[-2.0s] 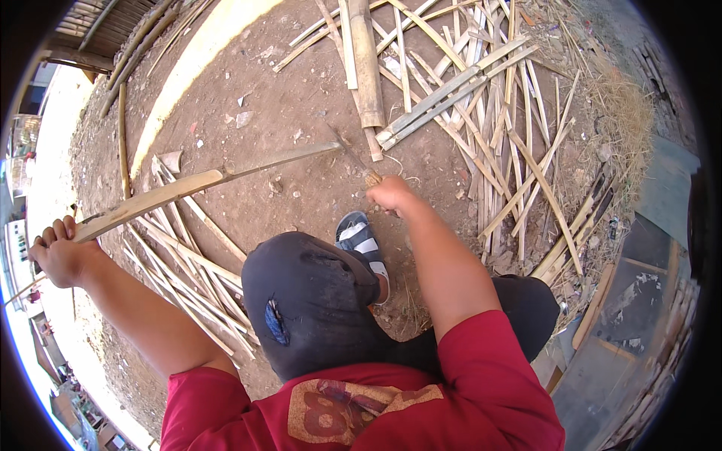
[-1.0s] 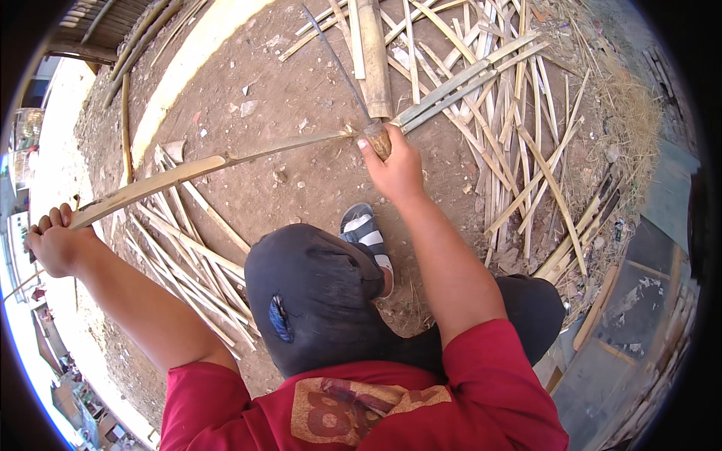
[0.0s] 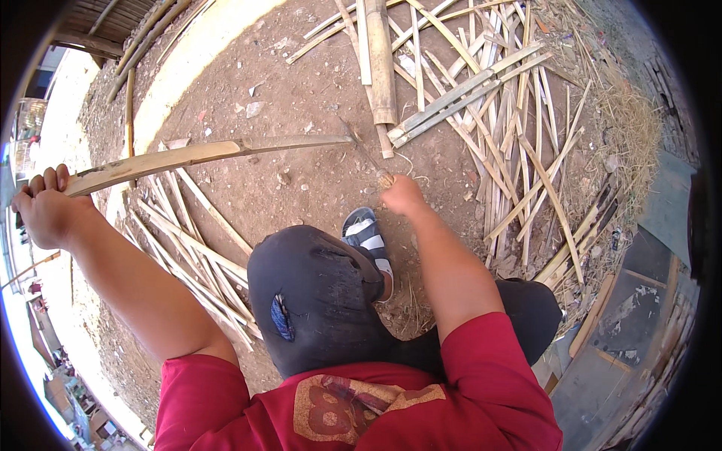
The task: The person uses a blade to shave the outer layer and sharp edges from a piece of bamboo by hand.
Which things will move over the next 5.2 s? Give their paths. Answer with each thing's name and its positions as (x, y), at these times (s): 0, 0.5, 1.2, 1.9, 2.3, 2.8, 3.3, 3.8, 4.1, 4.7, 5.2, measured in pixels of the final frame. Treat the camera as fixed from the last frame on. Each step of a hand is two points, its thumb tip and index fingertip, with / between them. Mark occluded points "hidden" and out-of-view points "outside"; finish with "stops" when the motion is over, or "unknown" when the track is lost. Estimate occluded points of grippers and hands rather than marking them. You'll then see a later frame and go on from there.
long split bamboo strip: (239, 147) (243, 145) (240, 149) (239, 155) (233, 160) (243, 156) (266, 117) (269, 143) (291, 144) (287, 155) (313, 144)
machete with wooden handle: (370, 158) (369, 166) (378, 171) (371, 175) (351, 105) (365, 131) (419, 71) (435, 86) (404, 122) (432, 154) (431, 156)
thick bamboo tube: (381, 61) (381, 61) (381, 61) (381, 61) (381, 61) (381, 61) (381, 61) (381, 61) (381, 61) (402, 62) (419, 61)
grey-green bamboo slat: (465, 87) (465, 87) (465, 87) (465, 87) (465, 87) (465, 87) (465, 87) (465, 87) (465, 87) (490, 77) (504, 84)
grey-green bamboo slat: (473, 96) (473, 96) (473, 96) (473, 96) (473, 96) (473, 96) (473, 96) (473, 96) (473, 96) (496, 87) (510, 91)
thin pinkish bamboo slat: (367, 87) (367, 87) (367, 87) (367, 87) (367, 87) (367, 87) (367, 87) (367, 87) (367, 87) (387, 78) (398, 82)
left hand: (23, 190)/(34, 188) (29, 184)/(29, 176) (23, 190)/(33, 181) (34, 197)/(34, 194) (34, 205)/(35, 203) (27, 191)/(32, 187) unknown
right hand: (387, 194)/(393, 187) (385, 204)/(392, 195) (391, 211)/(399, 205) (384, 206)/(391, 196) (369, 176)/(379, 158) (382, 178)/(387, 173) (415, 131)/(418, 120) (437, 153)/(443, 141) (417, 178)/(422, 166) (430, 194)/(434, 192) (420, 193)/(422, 196)

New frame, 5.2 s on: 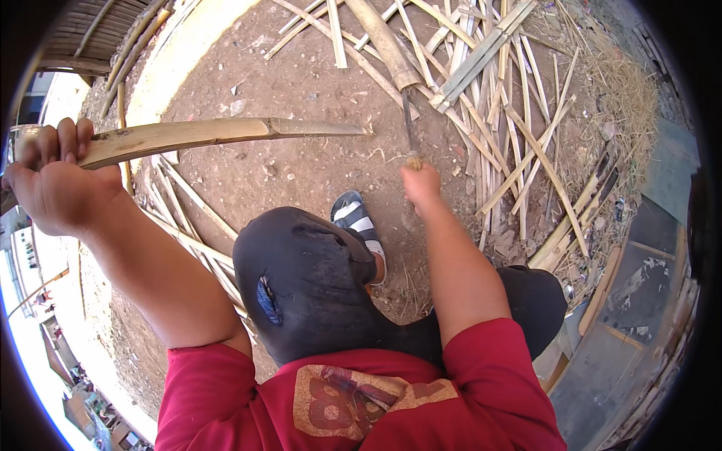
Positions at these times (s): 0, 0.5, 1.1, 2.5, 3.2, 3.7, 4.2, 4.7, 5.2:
long split bamboo strip: (265, 127) (251, 128) (283, 122) (312, 88) (310, 93) (307, 97) (304, 98) (305, 104) (313, 101)
machete with wooden handle: (410, 133) (376, 98) (385, 140) (402, 147) (405, 140) (393, 164) (395, 111) (402, 97) (397, 166)
left hand: (23, 157)/(38, 148) (31, 149)/(42, 141) (48, 121)/(54, 120) unknown
right hand: (401, 171)/(405, 174) (373, 167)/(384, 158) (393, 181)/(397, 181) (403, 177)/(402, 181) (403, 177)/(403, 181) (404, 202)/(412, 197) (402, 174)/(412, 164) (406, 151)/(407, 150) (408, 197)/(416, 190)

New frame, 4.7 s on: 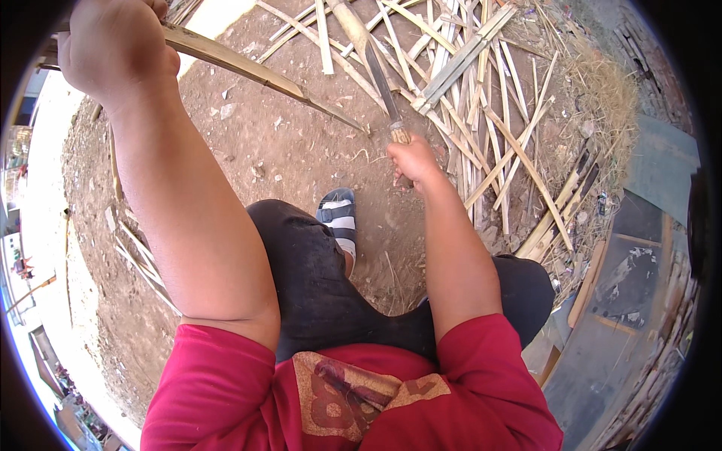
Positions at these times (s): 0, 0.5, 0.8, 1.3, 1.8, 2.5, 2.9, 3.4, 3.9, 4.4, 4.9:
long split bamboo strip: (300, 94) (307, 93) (303, 95) (306, 95) (312, 97) (280, 83) (277, 81) (275, 79) (272, 77) (262, 83) (256, 86)
machete with wooden handle: (387, 98) (382, 167) (383, 75) (385, 154) (389, 175) (390, 60) (364, 154) (370, 59) (365, 99) (358, 145) (359, 146)
left hand: outside outside outside outside outside (87, 27)/(97, 9) (89, 29)/(95, 5) unknown
right hand: (391, 149)/(392, 149) (393, 197)/(401, 190) (391, 133)/(396, 126) (392, 194)/(393, 197) (400, 199)/(406, 192) (402, 115)/(404, 104) (376, 178)/(383, 171) (362, 106)/(372, 92) (374, 139)/(378, 139) (373, 179)/(377, 174) (369, 177)/(377, 168)

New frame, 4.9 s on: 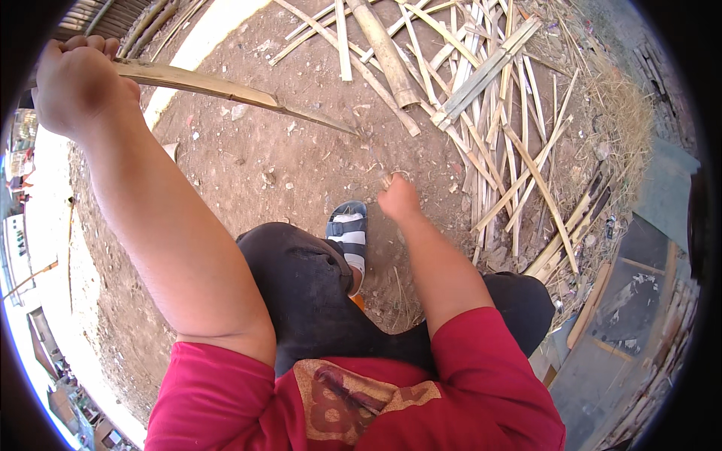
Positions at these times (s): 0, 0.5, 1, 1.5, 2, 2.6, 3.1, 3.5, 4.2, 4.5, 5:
long split bamboo strip: (275, 103) (277, 109) (282, 108) (284, 108) (288, 110) (276, 90) (259, 102) (244, 112) (229, 121) (223, 125) (229, 123)
machete with wooden handle: (376, 159) (396, 61) (383, 146) (379, 160) (386, 88) (379, 73) (376, 70) (358, 151) (365, 157) (342, 91) (348, 131)
left hand: (71, 52)/(76, 47) (69, 57)/(74, 47) (72, 57)/(75, 52) (79, 71)/(76, 62) (80, 53)/(75, 47) (68, 64)/(67, 54) (62, 79)/(65, 59) (52, 106)/(50, 94) (60, 126)/(49, 121) (52, 134)/(49, 131) (57, 131)/(50, 126)
right hand: (384, 192)/(393, 182) (396, 124)/(400, 118) (395, 184)/(396, 183) (389, 200)/(398, 190) (393, 142)/(397, 134) (396, 128)/(401, 115) (383, 122)/(390, 107) (372, 185)/(377, 181) (380, 188)/(386, 181) (353, 153)/(361, 143) (360, 169)/(366, 165)

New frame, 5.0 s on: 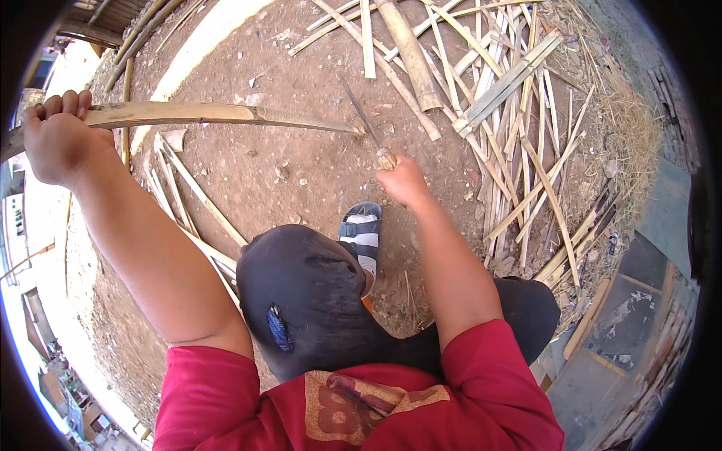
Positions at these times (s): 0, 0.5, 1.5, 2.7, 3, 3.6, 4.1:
long split bamboo strip: (253, 115) (250, 121) (237, 129) (244, 135) (245, 135) (239, 145) (244, 146)
machete with wooden handle: (370, 131) (374, 155) (369, 67) (388, 122) (371, 142) (364, 96) (395, 117)
left hand: (55, 113)/(48, 108) (50, 127)/(48, 129) (54, 141)/(51, 148) (58, 150)/(57, 160) (61, 145)/(59, 152) (54, 164)/(53, 173) (59, 167)/(59, 174)
right hand: (380, 172)/(386, 167) (389, 194)/(394, 190) (372, 141)/(382, 126) (396, 169)/(399, 166) (396, 191)/(405, 175) (384, 165)/(393, 151) (399, 170)/(407, 161)

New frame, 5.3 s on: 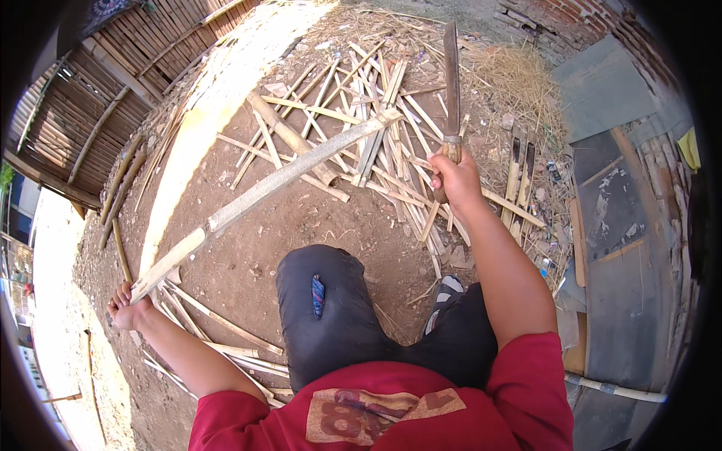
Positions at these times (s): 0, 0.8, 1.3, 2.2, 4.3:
long split bamboo strip: (211, 227) (241, 269) (252, 257) (265, 260) (334, 265)
machete with wooden handle: (452, 107) (580, 151) (575, 150) (570, 144) (580, 128)
left hand: (106, 305)/(114, 306) (74, 318)/(81, 319) (108, 314)/(123, 290) (146, 299)/(164, 287) (245, 303)/(240, 291)
right hand: (430, 157)/(437, 157) (535, 162)/(541, 166) (535, 163)/(541, 163) (525, 162)/(534, 161) (546, 146)/(540, 151)

